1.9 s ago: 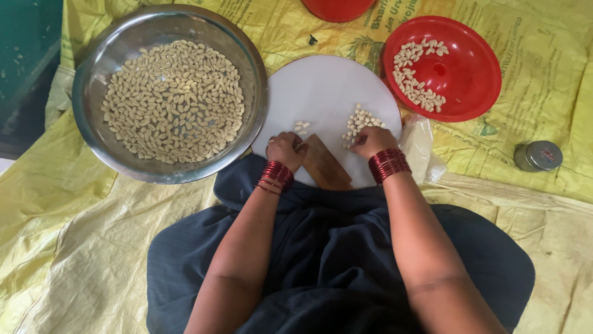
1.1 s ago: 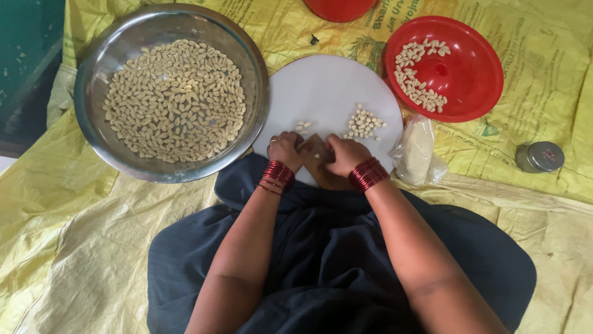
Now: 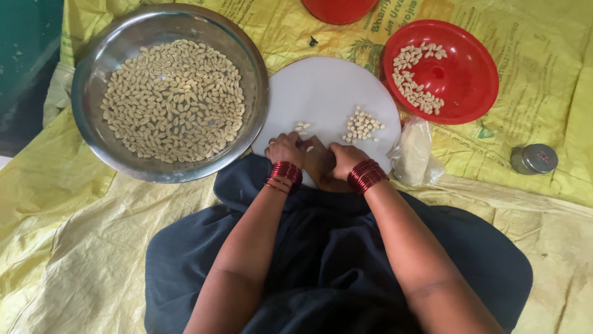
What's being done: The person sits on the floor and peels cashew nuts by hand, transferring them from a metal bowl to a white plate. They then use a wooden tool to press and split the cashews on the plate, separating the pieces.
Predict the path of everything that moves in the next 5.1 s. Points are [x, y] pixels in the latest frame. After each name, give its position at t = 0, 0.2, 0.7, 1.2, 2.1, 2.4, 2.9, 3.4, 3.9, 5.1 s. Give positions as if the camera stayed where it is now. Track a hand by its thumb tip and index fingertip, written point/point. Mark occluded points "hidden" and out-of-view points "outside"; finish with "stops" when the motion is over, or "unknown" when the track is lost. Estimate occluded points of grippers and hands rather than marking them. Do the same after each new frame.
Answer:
left hand: [308, 144]/[299, 144] [311, 145]/[298, 145] [306, 145]/[296, 146] [306, 147]/[298, 146] [321, 165]/[299, 144] [319, 158]/[300, 141] [307, 139]/[298, 141] [301, 137]/[295, 143] [310, 147]/[298, 143] [314, 152]/[300, 146]
right hand: [325, 180]/[332, 153] [325, 180]/[332, 154] [351, 152]/[356, 142] [332, 151]/[330, 147] [325, 183]/[333, 155] [328, 178]/[334, 154] [326, 183]/[333, 154] [327, 182]/[333, 156] [333, 177]/[335, 157] [327, 168]/[329, 156]

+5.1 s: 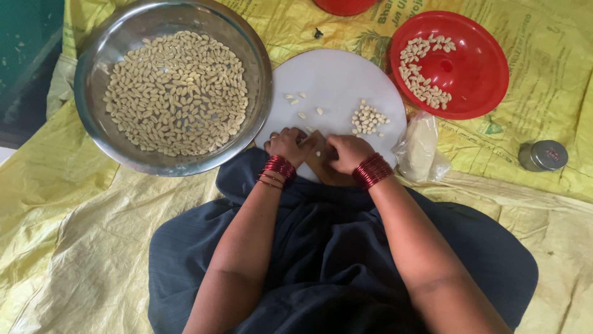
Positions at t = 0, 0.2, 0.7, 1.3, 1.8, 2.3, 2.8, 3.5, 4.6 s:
small cream-colored piece: [318, 153] [317, 152] [316, 150] [315, 147] [318, 133] [320, 118] stops
small cream-colored piece: hidden hidden hidden hidden hidden hidden [349, 139] hidden [314, 146]
left hand: [317, 145]/[304, 139] [325, 156]/[303, 139] [323, 151]/[305, 136] [316, 151]/[302, 142] [306, 135]/[303, 134] [313, 147]/[304, 140] [316, 148]/[306, 140] [325, 159]/[305, 138] [312, 138]/[301, 141]
right hand: [331, 162]/[333, 149] [333, 172]/[335, 154] [333, 172]/[336, 152] [333, 173]/[336, 153] [332, 175]/[336, 154] [354, 158]/[355, 148] [350, 141]/[350, 136] [336, 172]/[339, 151] [334, 174]/[336, 151]

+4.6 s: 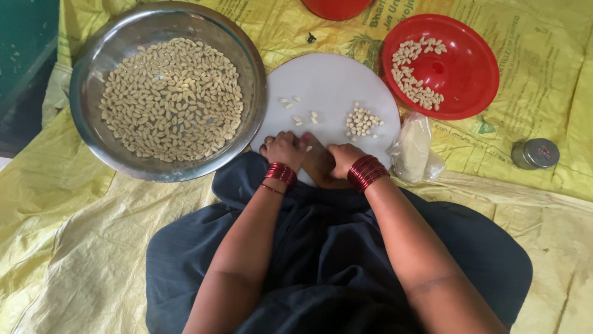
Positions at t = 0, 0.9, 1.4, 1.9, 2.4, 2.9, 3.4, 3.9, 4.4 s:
small cream-colored piece: [309, 148] [301, 131] [301, 131] [301, 131] [301, 131] [301, 131] [301, 131] hidden hidden
small cream-colored piece: hidden [349, 137] [313, 159] [310, 155] [308, 151] [305, 147] [295, 128] hidden hidden
left hand: [307, 141]/[296, 144] [307, 145]/[297, 145] [305, 144]/[297, 145] [321, 162]/[297, 142] [314, 149]/[298, 140] [309, 152]/[295, 144] [301, 143]/[297, 140] [307, 152]/[298, 141] [308, 152]/[301, 141]
right hand: [329, 176]/[331, 153] [348, 139]/[349, 134] [320, 162]/[317, 144] [327, 171]/[335, 152] [328, 170]/[335, 152] [324, 175]/[334, 156] [323, 176]/[333, 156] [354, 145]/[363, 141] [342, 148]/[341, 143]

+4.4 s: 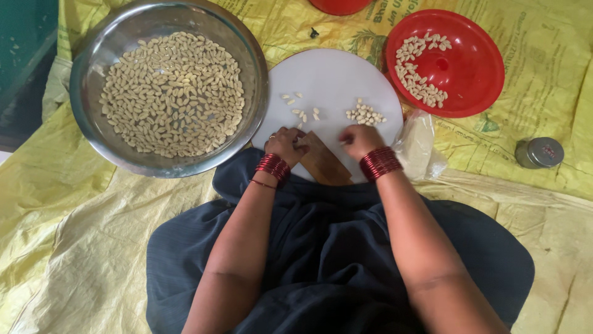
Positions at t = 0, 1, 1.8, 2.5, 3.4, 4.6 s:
small cream-colored piece: [343, 142] hidden [308, 148] [283, 122] stops
left hand: [309, 149]/[302, 138] [317, 160]/[298, 136] [310, 155]/[298, 139] [302, 142]/[297, 137] [301, 143]/[295, 139] [307, 144]/[298, 140]
right hand: [343, 145]/[343, 140] [332, 166]/[334, 149] [324, 179]/[336, 150] [372, 139]/[370, 132] [311, 160]/[313, 149] [326, 173]/[334, 149]

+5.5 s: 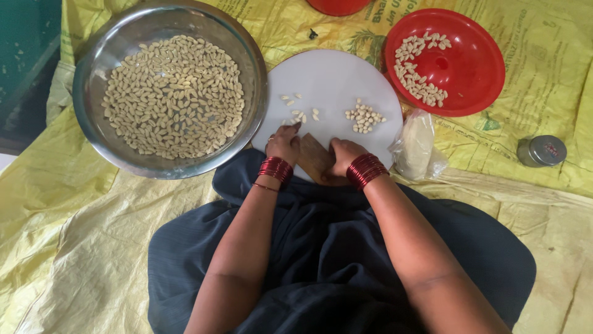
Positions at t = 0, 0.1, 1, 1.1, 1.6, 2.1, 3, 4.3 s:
left hand: [297, 138]/[299, 128] [299, 140]/[298, 127] [310, 159]/[300, 139] [310, 159]/[301, 138] [306, 152]/[302, 136] [310, 158]/[303, 137] [318, 160]/[299, 137] [306, 147]/[295, 141]
right hand: [324, 178]/[333, 151] [325, 178]/[334, 152] [347, 144]/[352, 136] [343, 143]/[350, 135] [321, 157]/[316, 148] [332, 150]/[327, 145] [330, 155]/[332, 148] [328, 156]/[333, 147]

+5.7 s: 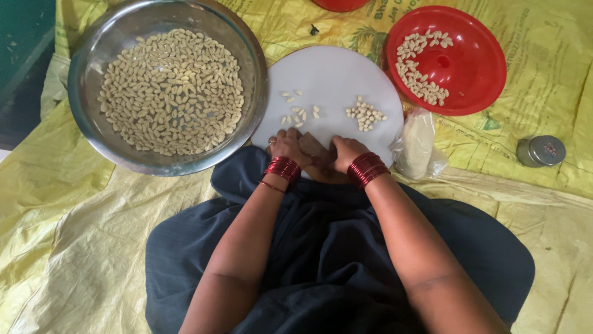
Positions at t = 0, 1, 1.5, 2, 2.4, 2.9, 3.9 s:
left hand: [319, 163]/[298, 136] [299, 135]/[291, 134] [301, 141]/[297, 133] [302, 141]/[295, 138] [307, 147]/[298, 138] [305, 146]/[298, 137] [319, 157]/[298, 136]
right hand: [332, 163]/[335, 147] [326, 172]/[336, 153] [351, 140]/[358, 134] [369, 132]/[378, 118] [342, 143]/[349, 136] [322, 144]/[323, 137] [326, 160]/[326, 152]

